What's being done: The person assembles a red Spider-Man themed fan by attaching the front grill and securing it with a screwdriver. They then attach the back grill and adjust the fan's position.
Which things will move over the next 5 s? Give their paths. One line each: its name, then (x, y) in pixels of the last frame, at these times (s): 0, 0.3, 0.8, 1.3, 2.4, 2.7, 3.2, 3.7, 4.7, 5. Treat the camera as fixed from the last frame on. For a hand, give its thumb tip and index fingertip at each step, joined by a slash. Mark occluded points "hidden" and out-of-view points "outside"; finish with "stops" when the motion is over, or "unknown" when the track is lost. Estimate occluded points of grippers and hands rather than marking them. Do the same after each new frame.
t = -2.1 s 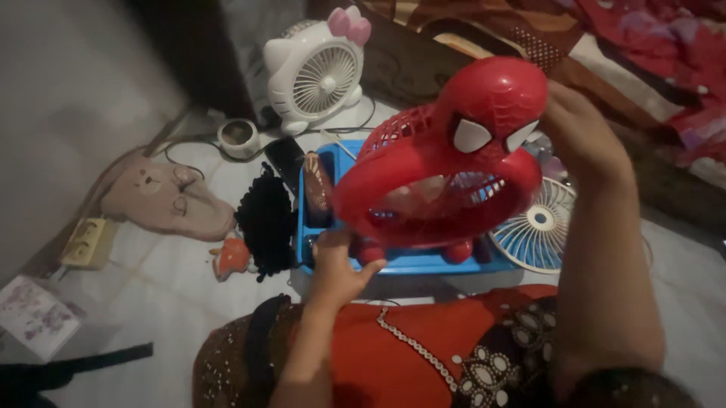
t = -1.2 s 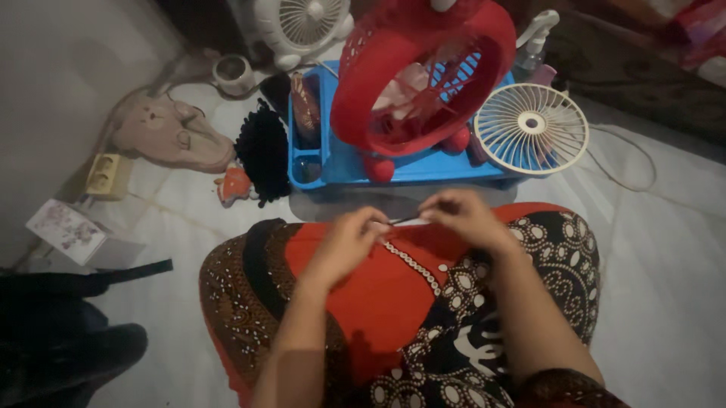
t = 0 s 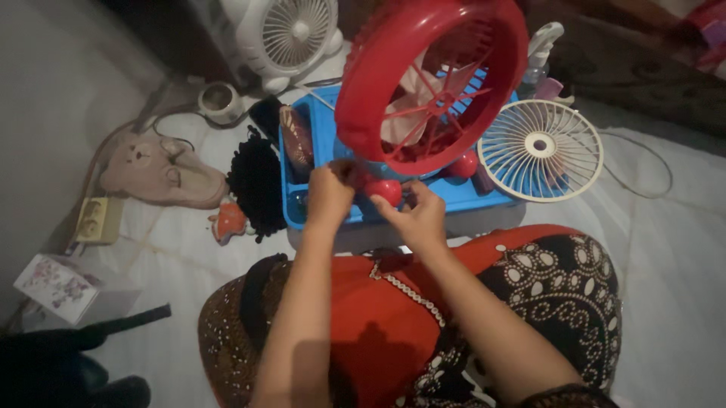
red Spider-Man fan: (429, 85) (420, 98) (411, 110) (413, 115) (416, 115) (417, 115) (419, 117) (414, 114) (421, 112) (420, 112)
thin black tie: (372, 186) (358, 189) (388, 197) (379, 202) (381, 201) (381, 201) (381, 201) (380, 198) (389, 199) (399, 200)
left hand: (355, 170)/(353, 168) (347, 179)/(348, 168) (378, 214)/(350, 192) (376, 225)/(371, 214) (372, 208)/(364, 203) (372, 205)/(363, 201) (371, 206)/(363, 204) (344, 205)/(342, 200) (352, 189)/(343, 184) (343, 181)/(342, 174)
right hand: (375, 198)/(392, 191) (370, 205)/(391, 194) (411, 197)/(418, 192) (385, 213)/(394, 206) (393, 213)/(396, 201) (394, 212)/(399, 201) (393, 203)/(399, 199) (423, 197)/(426, 196) (441, 192)/(434, 193) (437, 179)/(440, 181)

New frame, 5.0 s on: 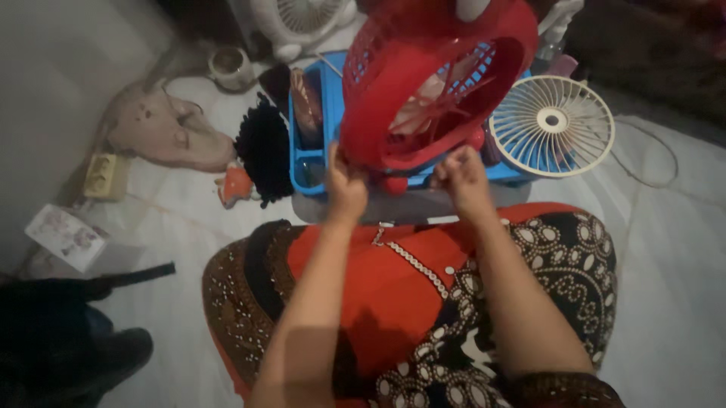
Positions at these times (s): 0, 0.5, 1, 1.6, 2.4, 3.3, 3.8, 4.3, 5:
red Spider-Man fan: (437, 85) (438, 83) (409, 68) (367, 80) (318, 98) (352, 89) (375, 82) (386, 87) (389, 87)
thin black tie: (408, 176) (420, 175) (419, 171) (400, 180) hidden (433, 168) (424, 177) hidden hidden
left hand: (353, 153)/(352, 147) (419, 164)/(389, 135) (396, 144)/(386, 152) (387, 146)/(397, 145) (368, 147)/(382, 152) (419, 182)/(406, 167) (394, 173)/(392, 165) (436, 181)/(408, 147) (421, 163)/(416, 156)
right hand: (448, 156)/(451, 159) (427, 174)/(427, 167) (432, 170)/(434, 170) (438, 158)/(441, 154) (413, 178)/(402, 154) (453, 154)/(423, 150) (464, 144)/(424, 134) (477, 145)/(446, 129) (474, 139)/(442, 129)

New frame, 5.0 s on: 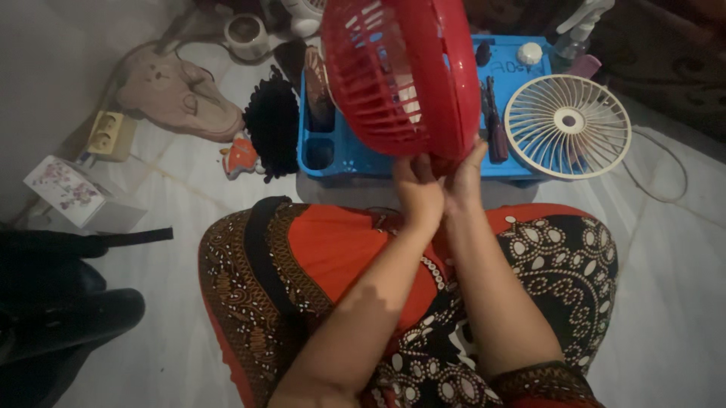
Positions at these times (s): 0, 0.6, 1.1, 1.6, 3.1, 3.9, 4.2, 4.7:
red Spider-Man fan: (399, 74) (428, 82) (424, 83) (447, 97) (460, 109) (380, 91) (364, 89) (380, 57)
thin black tie: hidden hidden (450, 166) (457, 173) (460, 166) (452, 129) (444, 143) (437, 113)
left hand: (426, 155)/(421, 147) (431, 149)/(424, 138) (436, 161)/(439, 155) (444, 166)/(443, 156) (452, 158)/(445, 156) (442, 138)/(452, 139) (430, 141)/(437, 130) (425, 122)/(427, 114)
right hand: (483, 135)/(450, 122) (447, 174)/(447, 161) (457, 170)/(452, 164) (455, 169)/(462, 160) (458, 162)/(463, 158) (463, 138)/(462, 140) (461, 147)/(451, 143) (449, 114)/(449, 103)

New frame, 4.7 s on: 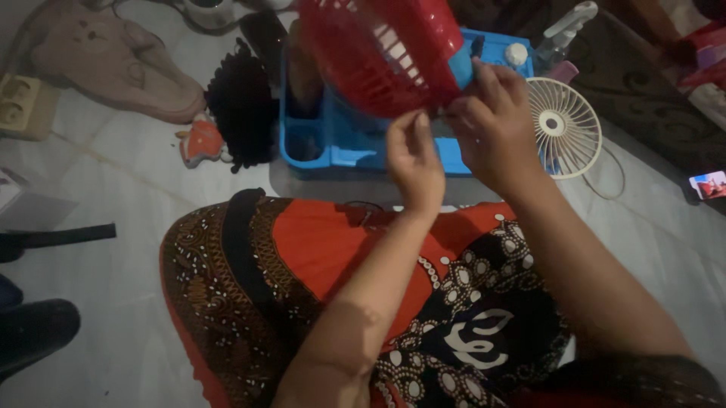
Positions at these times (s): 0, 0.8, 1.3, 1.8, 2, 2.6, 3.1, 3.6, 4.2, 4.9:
red Spider-Man fan: (386, 48) (388, 41) (384, 45) (389, 43) (387, 42) (386, 48) (408, 47) (427, 63) (410, 66) (405, 59)
thin black tie: (440, 116) (439, 94) (432, 101) (425, 105) (423, 105) (423, 119) hidden hidden hidden hidden
left hand: (425, 124)/(426, 115) (440, 111)/(439, 96) (424, 112)/(426, 99) (422, 117)/(423, 102) (418, 117)/(420, 102) (407, 126)/(406, 106) (362, 36)/(332, 13) (390, 53)/outside (301, 32)/outside (299, 14)/(312, 0)
right hand: (453, 118)/(457, 106) (444, 101)/(448, 89) (438, 106)/(442, 94) (427, 108)/(432, 95) (426, 109)/(434, 98) (430, 105)/(456, 57) (440, 122)/(473, 86) (367, 174)/(388, 131) (566, 86)/(550, 57) (584, 55)/(536, 47)

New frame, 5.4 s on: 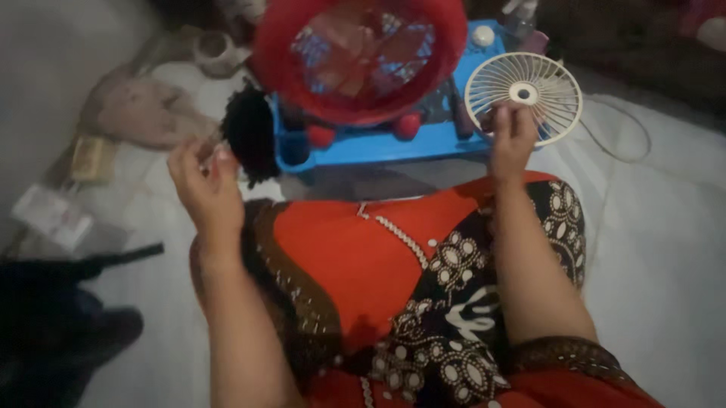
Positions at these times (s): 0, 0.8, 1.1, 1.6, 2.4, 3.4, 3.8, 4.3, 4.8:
red Spider-Man fan: (360, 51) (360, 51) (360, 51) (360, 51) (360, 51) (343, 75) (327, 69) (356, 73) (350, 74)
thin black tie: (360, 217) (360, 217) (360, 217) (355, 220) (395, 145) (385, 177) (391, 147) hidden hidden
left hand: (224, 154)/(213, 143) (215, 205)/(206, 207) (227, 247)/(222, 249) (342, 224)/(344, 221) (394, 164)/(389, 152) (398, 173)/(386, 162) (384, 151)/(383, 159) (397, 164)/(391, 171) (381, 176)/(360, 168)
right hand: (503, 109)/(497, 111) (390, 92)/(384, 93) (461, 98)/(458, 96) (461, 153)/(456, 147) (400, 152)/(395, 144) (407, 130)/(399, 114) (403, 138)/(387, 118) (418, 109)/(407, 102) (407, 142)/(406, 123)

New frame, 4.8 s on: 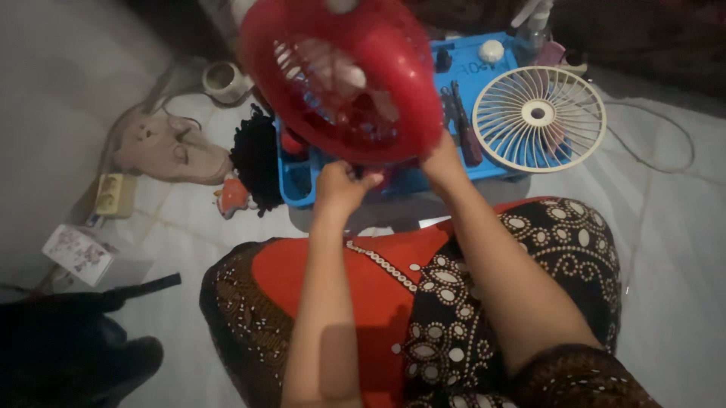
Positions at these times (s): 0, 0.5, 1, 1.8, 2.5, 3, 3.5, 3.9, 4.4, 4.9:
red Spider-Man fan: (343, 77) (340, 81) (353, 86) (359, 94) (356, 96) (362, 96) (365, 96) (368, 93) (363, 98) (363, 99)
thin black tie: hidden hidden (389, 169) (329, 159) (385, 188) (378, 185) (392, 170) (393, 172) (400, 173) (388, 177)
left hand: (379, 179)/(360, 170) (357, 177)/(352, 163) (349, 172)/(345, 162) (313, 168)/(311, 164) (378, 191)/(379, 181) (363, 187)/(338, 160) (371, 182)/(346, 159) (384, 184)/(385, 169) (384, 186)/(384, 174) (375, 185)/(377, 174)
right hand: (409, 141)/(409, 121) (400, 162)/(397, 136) (389, 178)/(387, 170) (389, 162)/(396, 151) (368, 187)/(373, 180) (382, 186)/(381, 177) (411, 158)/(418, 159) (396, 175)/(401, 171) (399, 181)/(413, 165) (406, 166)/(402, 145)

